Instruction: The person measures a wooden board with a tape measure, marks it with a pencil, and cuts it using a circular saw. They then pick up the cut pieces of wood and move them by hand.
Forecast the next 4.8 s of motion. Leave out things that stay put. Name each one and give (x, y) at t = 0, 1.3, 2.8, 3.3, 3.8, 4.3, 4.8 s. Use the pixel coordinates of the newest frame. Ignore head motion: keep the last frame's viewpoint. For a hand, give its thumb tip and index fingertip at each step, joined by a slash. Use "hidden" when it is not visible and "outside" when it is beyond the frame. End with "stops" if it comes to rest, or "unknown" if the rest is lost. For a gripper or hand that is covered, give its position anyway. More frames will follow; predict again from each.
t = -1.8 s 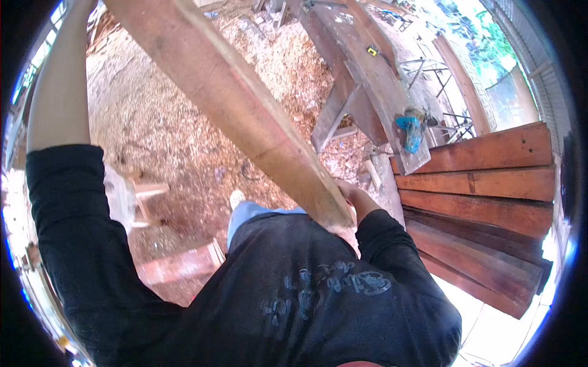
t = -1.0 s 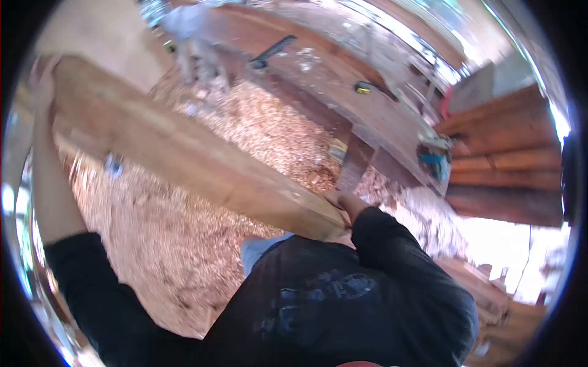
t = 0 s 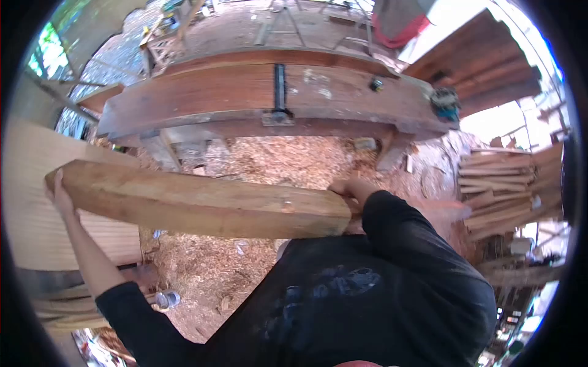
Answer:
long reddish-brown wooden board: (276, 211) (258, 180) (272, 166) (269, 154) (295, 131) (301, 127) (307, 144)
left hand: (59, 170)/(49, 173) (74, 125)/(75, 127) (118, 97)/(115, 100) (174, 64)/(175, 61) (253, 95)/(262, 80) (311, 106)/(318, 82) (324, 106)/(329, 85)
right hand: (324, 192)/(325, 194) (259, 114)/(265, 119) (269, 97)/(263, 85) (267, 97)/(261, 87) (287, 85)/(287, 73) (383, 227)/(385, 229) (395, 184)/(392, 193)

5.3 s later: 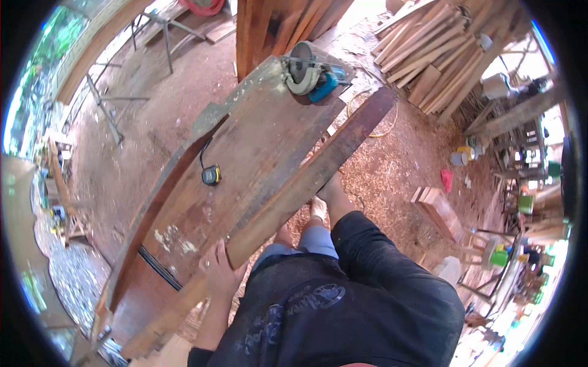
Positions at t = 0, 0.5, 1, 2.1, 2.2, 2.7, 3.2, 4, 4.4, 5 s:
long reddish-brown wooden board: (253, 234) (261, 215) (251, 212) (222, 235) stops
yellow and black tape measure: (211, 175) (211, 175) (211, 175) (282, 201) (282, 202) (253, 203) (240, 203) (162, 276) stops
yellow pencil: hidden hidden hidden hidden hidden hidden hidden (329, 216) (255, 224) (248, 218)
left hand: (245, 263)/(220, 241) (243, 238)/(224, 218) (236, 221)/(225, 207) (300, 201)/(290, 167) (301, 202)/(290, 176) (282, 191)/(275, 193) (270, 192)/(262, 194) (166, 277)/(162, 278) stops
right hand: (329, 158)/(315, 159) (343, 162)/(323, 165) (330, 154)/(321, 157) (295, 197)/(298, 193) (314, 189)/(313, 186) (517, 101)/(516, 94) unknown

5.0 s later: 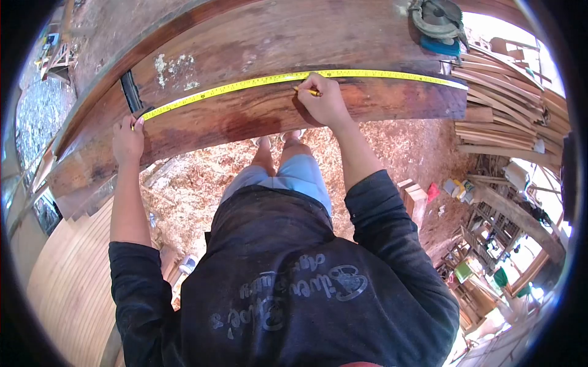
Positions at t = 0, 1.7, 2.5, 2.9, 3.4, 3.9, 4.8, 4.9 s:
yellow and black tape measure: (134, 123) (138, 116) (76, 158) (78, 152) (79, 154) (80, 154) (79, 155) (81, 164)
yellow pencil: (310, 92) hidden (224, 202) (121, 171) (92, 146) (95, 151) hidden hidden
left hand: (140, 120)/(133, 124) (141, 124)/(131, 121) (71, 165)/(69, 163) (71, 160)/(69, 158) (70, 160)/(69, 160) (70, 160)/(69, 160) (68, 164)/(68, 163) (73, 173)/(73, 171)
right hand: (300, 92)/(303, 90) (353, 220)/(354, 221) (216, 200)/(220, 199) (118, 175)/(121, 171) (89, 149)/(92, 146) (93, 155)/(95, 151) (125, 200)/(128, 202) (130, 189)/(133, 187)

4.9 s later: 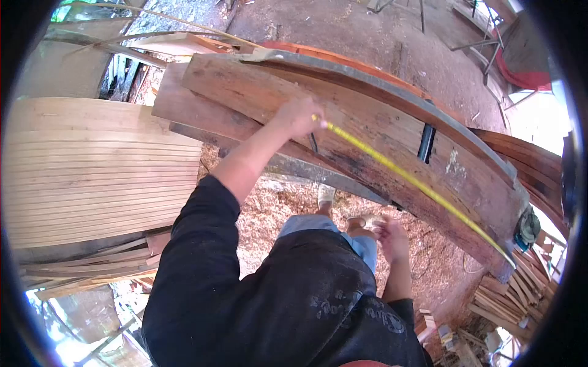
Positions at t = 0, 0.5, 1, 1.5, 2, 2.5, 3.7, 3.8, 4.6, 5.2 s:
yellow and black tape measure: (311, 117) (355, 221) (347, 226) (369, 225) (402, 255) (405, 232) (413, 213) (413, 213) (384, 191) (396, 193)
yellow pencil: hidden hidden hidden (394, 214) hidden hidden (419, 197) (419, 199) (397, 162) (349, 153)
left hand: (323, 123)/(318, 119) (363, 225)/(358, 223) (360, 230)/(357, 228) (376, 212)/(377, 219) (269, 134)/(275, 135) (253, 113)/(255, 116) (269, 117)/(270, 127) (287, 127)/(288, 140) (380, 181)/(378, 196) (377, 192)/(374, 192)
right hand: (392, 219)/(384, 216) (456, 258)/(453, 252) (402, 240)/(397, 243) (359, 237)/(385, 208) (396, 264)/(402, 246) (407, 234)/(410, 220) (410, 221)/(415, 203) (411, 220)/(415, 203) (380, 173)/(390, 159) (342, 151)/(343, 153)

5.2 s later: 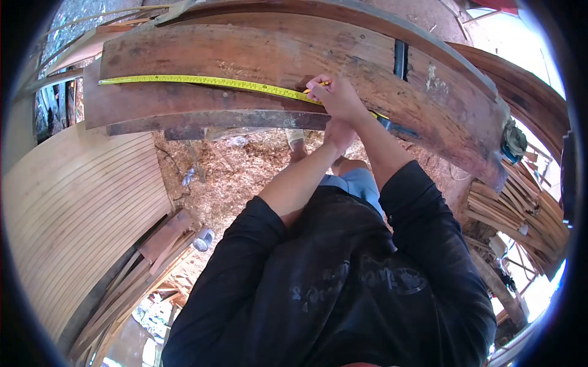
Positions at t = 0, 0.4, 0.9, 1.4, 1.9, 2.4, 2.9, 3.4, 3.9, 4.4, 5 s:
yellow and black tape measure: (381, 120) (377, 122) (387, 123) (370, 124) (282, 203) (133, 141) (127, 147) (129, 138) (129, 140) (302, 173) (281, 170)
yellow pencil: (317, 86) (325, 69) (326, 87) hidden hidden hidden hidden hidden hidden hidden hidden
left hand: (360, 124)/(355, 124) (358, 121)/(353, 131) (360, 115)/(357, 127) (357, 112)/(358, 124) (255, 178)/(270, 179) (122, 111)/(126, 117) (115, 116)/(123, 123) (118, 110)/(123, 115) (121, 110)/(123, 114) (318, 137)/(319, 151) (289, 137)/(290, 148)
right hand: (308, 86)/(309, 88) (318, 68)/(316, 71) (319, 88)/(319, 91) (368, 139)/(375, 118) (365, 188)/(369, 177) (381, 204)/(385, 208) (375, 200)/(375, 203) (365, 195)/(363, 196) (356, 218)/(355, 220) (354, 239)/(349, 242) (376, 263)/(373, 265)

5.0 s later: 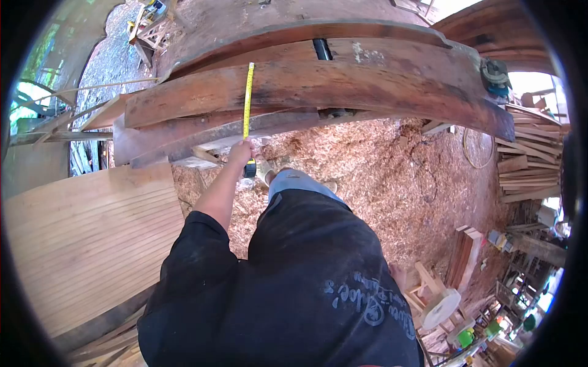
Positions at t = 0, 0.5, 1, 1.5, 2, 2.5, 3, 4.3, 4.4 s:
yellow and black tape measure: (250, 168) (296, 171) (414, 161) (440, 185) (452, 178) (484, 179) (488, 103) (446, 67) (446, 67)
left hand: (248, 138)/(253, 148) (307, 140)/(309, 151) (425, 136)/(425, 146) (443, 155)/(444, 164) (457, 147)/(457, 159) (499, 169)/(491, 164) (495, 108)/(494, 82) (459, 127)/(445, 137) (467, 122)/(455, 130)
right hand: (391, 263)/(388, 267) (405, 251)/(402, 254) (373, 286)/(368, 288) (431, 278)/(426, 279) (471, 236)/(471, 235) unknown

